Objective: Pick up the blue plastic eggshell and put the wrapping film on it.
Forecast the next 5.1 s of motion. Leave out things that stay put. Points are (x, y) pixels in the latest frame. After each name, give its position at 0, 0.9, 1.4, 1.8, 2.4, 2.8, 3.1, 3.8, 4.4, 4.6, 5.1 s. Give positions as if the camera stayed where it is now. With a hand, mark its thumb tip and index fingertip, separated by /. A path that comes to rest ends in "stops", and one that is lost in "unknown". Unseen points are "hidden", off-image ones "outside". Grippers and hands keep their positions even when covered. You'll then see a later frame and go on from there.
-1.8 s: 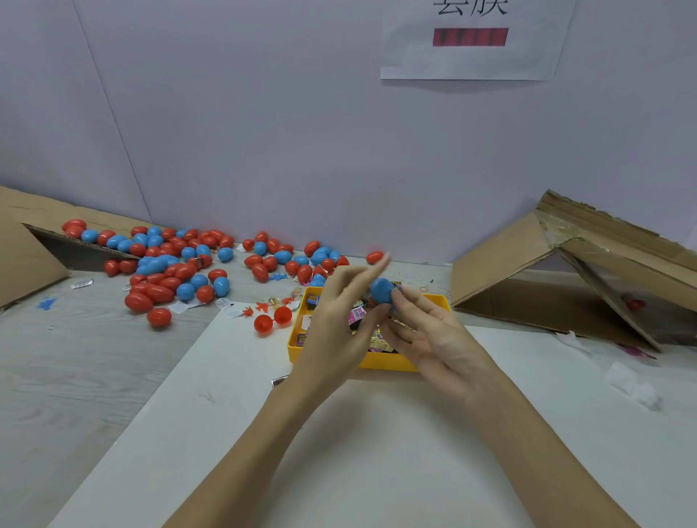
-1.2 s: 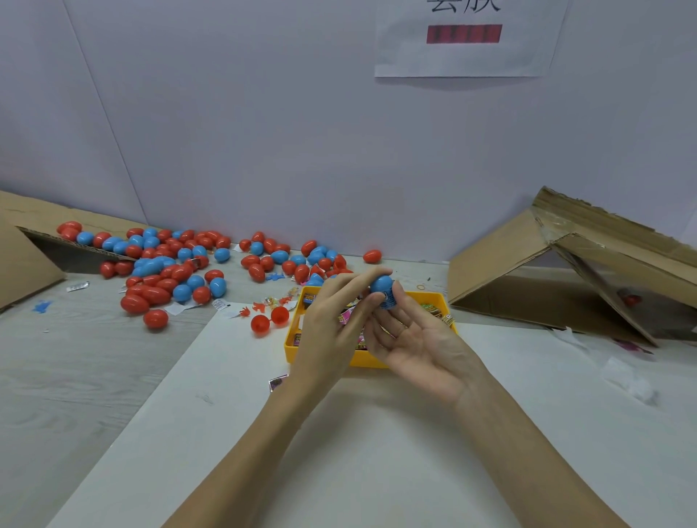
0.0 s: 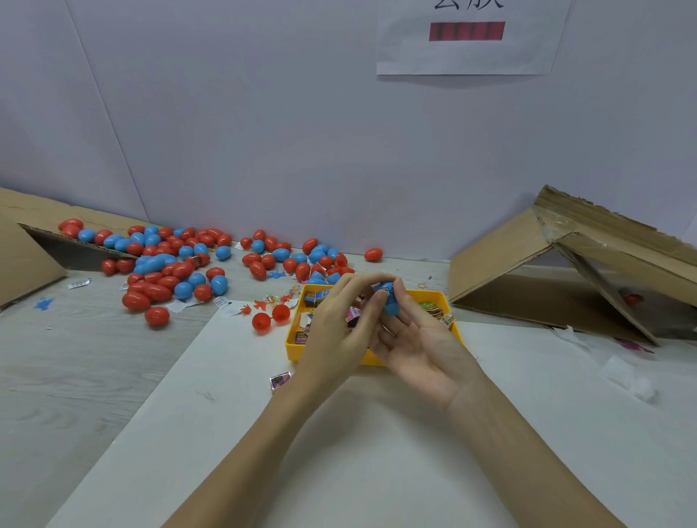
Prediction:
blue plastic egg: (387, 294) (378, 303) (379, 305) (378, 303) (375, 304) (520, 186) (692, 256) hidden hidden hidden hidden
blue plastic egg: hidden hidden hidden hidden hidden hidden hidden hidden (371, 304) (378, 306) (355, 292)
left hand: (383, 293)/(392, 276) (382, 315)/(387, 286) (382, 314)/(385, 285) (383, 317)/(383, 287) (378, 315)/(379, 284) (357, 289)/(346, 267) (338, 297)/(333, 293) (330, 272)/(328, 281) (382, 317)/(386, 292) (385, 315)/(378, 290) (363, 296)/(359, 274)
right hand: (393, 282)/(366, 288) (379, 298)/(369, 304) (382, 300)/(368, 307) (379, 298)/(375, 302) (383, 305)/(375, 305) (518, 196)/(498, 187) (442, 270)/(424, 268) (407, 305)/(393, 307) (405, 305)/(391, 306) (393, 303)/(386, 296) (396, 313)/(389, 307)

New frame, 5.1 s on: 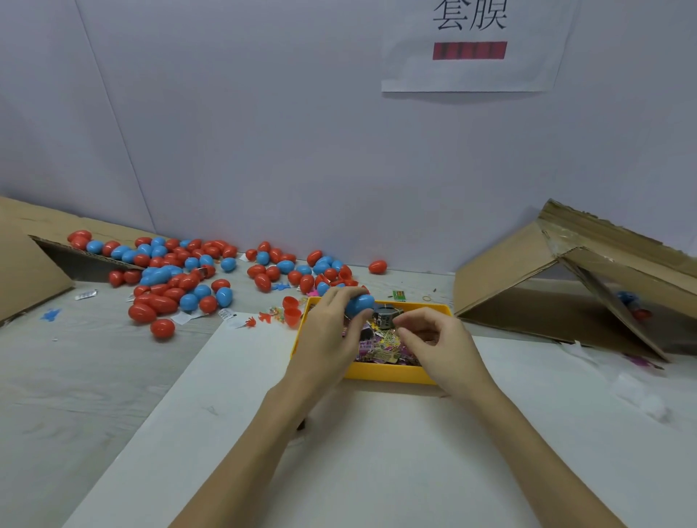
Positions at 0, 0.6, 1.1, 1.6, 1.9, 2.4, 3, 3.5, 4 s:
blue plastic egg: (360, 306) (364, 314) (375, 317) (359, 308) (362, 311) (364, 322) (366, 309) (355, 299) (365, 311)
yellow printed wrapping film: hidden hidden hidden (388, 343) (394, 331) (389, 337) (395, 322) (385, 323) (389, 324)
left hand: (368, 310)/(365, 288) (357, 295)/(368, 300) (377, 318)/(378, 302) (362, 304)/(359, 292) (361, 304)/(361, 296) (389, 323)/(384, 317) (381, 329)/(385, 322) (370, 321)/(375, 314) (384, 328)/(388, 315)
right hand: (401, 327)/(394, 321) (393, 339)/(387, 334) (394, 316)/(388, 315) (388, 348)/(388, 340) (398, 325)/(393, 328) (392, 326)/(382, 318) (403, 308)/(384, 310) (403, 335)/(392, 326) (396, 325)/(390, 316)

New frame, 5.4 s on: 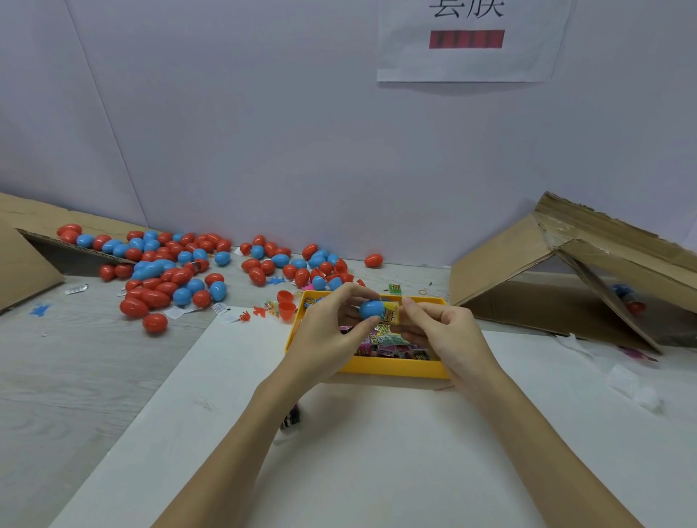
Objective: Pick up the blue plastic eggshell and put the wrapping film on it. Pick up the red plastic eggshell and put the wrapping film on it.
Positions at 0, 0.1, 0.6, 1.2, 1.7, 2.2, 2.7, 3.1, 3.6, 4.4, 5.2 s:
blue plastic egg: (371, 310) (374, 311) (377, 309) (380, 307) (383, 294) (389, 292) (388, 310) (386, 314) (389, 316) (488, 241) hidden
yellow printed wrapping film: (392, 311) (392, 311) (391, 304) (393, 306) (396, 303) (396, 305) (396, 309) (396, 313) (396, 317) (481, 240) hidden
left hand: (376, 316)/(375, 295) (379, 317)/(376, 294) (381, 315)/(375, 293) (381, 313)/(379, 288) (393, 311)/(384, 265) (385, 300)/(389, 274) (397, 323)/(395, 291) (381, 325)/(388, 296) (387, 333)/(392, 305) (388, 313)/(381, 290) (316, 266)/(317, 268)
right hand: (405, 298)/(393, 304) (402, 300)/(392, 303) (396, 308)/(396, 295) (396, 306)/(393, 295) (401, 299)/(385, 294) (398, 292)/(375, 297) (395, 301)/(383, 309) (387, 312)/(384, 311) (381, 317)/(386, 305) (490, 247)/(469, 239) (414, 306)/(399, 310)

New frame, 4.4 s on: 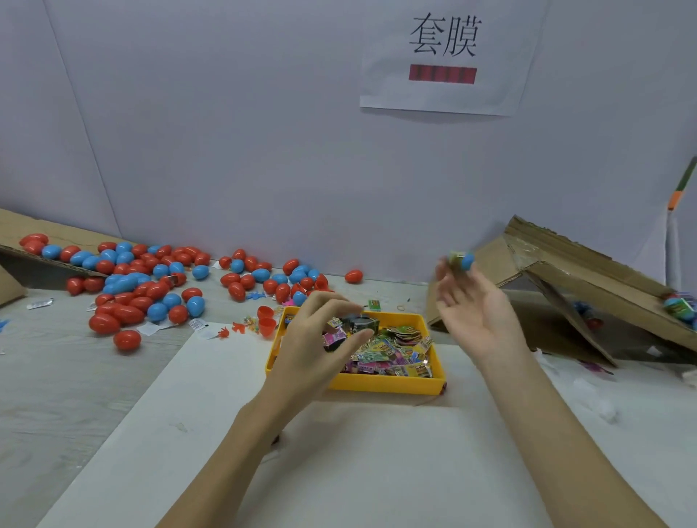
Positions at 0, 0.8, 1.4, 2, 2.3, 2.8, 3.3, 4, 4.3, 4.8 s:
red plastic egg: (236, 291) (236, 291) (290, 312) (353, 336) (362, 335) (367, 331) (365, 331) (334, 319) (344, 327) (342, 336)
left hand: (369, 330)/(362, 307) (298, 282)/(300, 284) (257, 282)/(259, 288) (363, 349)/(356, 323) (363, 349)/(367, 303) (367, 338)/(370, 308) (366, 335)/(369, 307) (349, 316)/(349, 304) (352, 324)/(352, 309) (365, 336)/(365, 320)
right hand: (465, 267)/(446, 259) (394, 323)/(379, 327) (394, 322)/(380, 326) (385, 324)/(371, 331) (362, 330)/(366, 331) (377, 327)/(369, 321) (376, 327)/(372, 321) (367, 349)/(369, 339) (376, 344)/(376, 342) (372, 333)/(364, 333)

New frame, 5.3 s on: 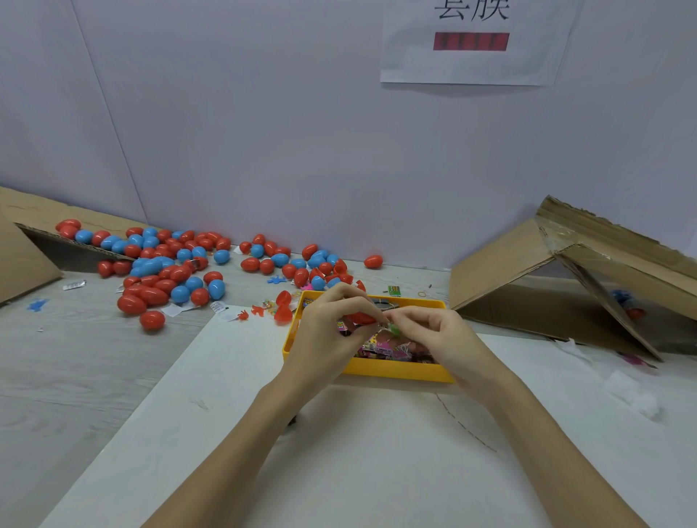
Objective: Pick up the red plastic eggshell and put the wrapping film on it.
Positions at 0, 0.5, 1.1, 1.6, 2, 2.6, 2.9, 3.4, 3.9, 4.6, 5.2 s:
red plastic egg: (359, 319) (358, 321) (375, 316) (378, 314) (377, 316) (379, 315) (378, 313) (376, 304) (379, 308) stops
green printed wrapping film: (391, 327) (390, 337) (398, 317) (399, 316) (396, 316) (391, 305) (389, 305) (389, 309) (391, 316) stops
left hand: (379, 324)/(383, 315) (371, 327)/(381, 319) (382, 320)/(375, 301) (383, 315)/(379, 297) (383, 315)/(377, 298) (383, 317)/(375, 301) (381, 317)/(375, 299) (397, 325)/(382, 276) (391, 325)/(385, 272) (387, 322)/(378, 284) (384, 320)/(382, 288)
right hand: (396, 309)/(378, 314) (388, 327)/(382, 325) (404, 304)/(398, 319) (404, 304)/(397, 317) (404, 303)/(395, 316) (397, 311)/(396, 298) (395, 313)/(393, 301) (395, 302)/(389, 302) (395, 304)/(383, 303) (392, 307)/(380, 303) (392, 307)/(378, 307)

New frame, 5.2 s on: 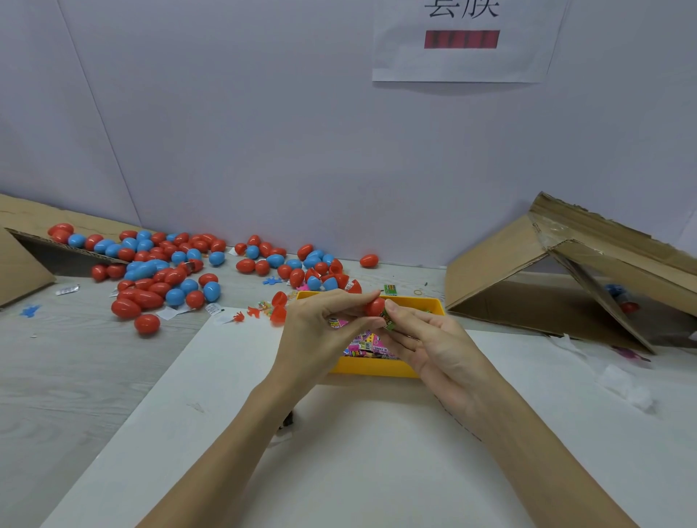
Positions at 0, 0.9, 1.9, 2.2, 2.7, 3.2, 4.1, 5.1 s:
red plastic egg: (376, 308) (381, 318) (381, 311) (380, 314) (441, 260) outside hidden hidden
red plastic egg: (369, 260) (369, 260) (369, 260) (369, 260) (369, 260) (369, 260) hidden (374, 316)
green printed wrapping film: (388, 319) (392, 316) (387, 309) (385, 317) (445, 253) hidden hidden hidden
left hand: (379, 319)/(376, 287) (375, 333)/(386, 302) (382, 329)/(391, 292) (372, 323)/(386, 290) (365, 314)/(370, 300) (359, 320)/(362, 315) (381, 261)/(377, 261) (381, 335)/(383, 288)
right hand: (387, 305)/(373, 307) (373, 319)/(383, 303) (380, 309)/(379, 308) (389, 303)/(379, 304) (445, 261)/(423, 261) (433, 284)/(416, 280) (414, 298)/(395, 299) (380, 309)/(371, 306)

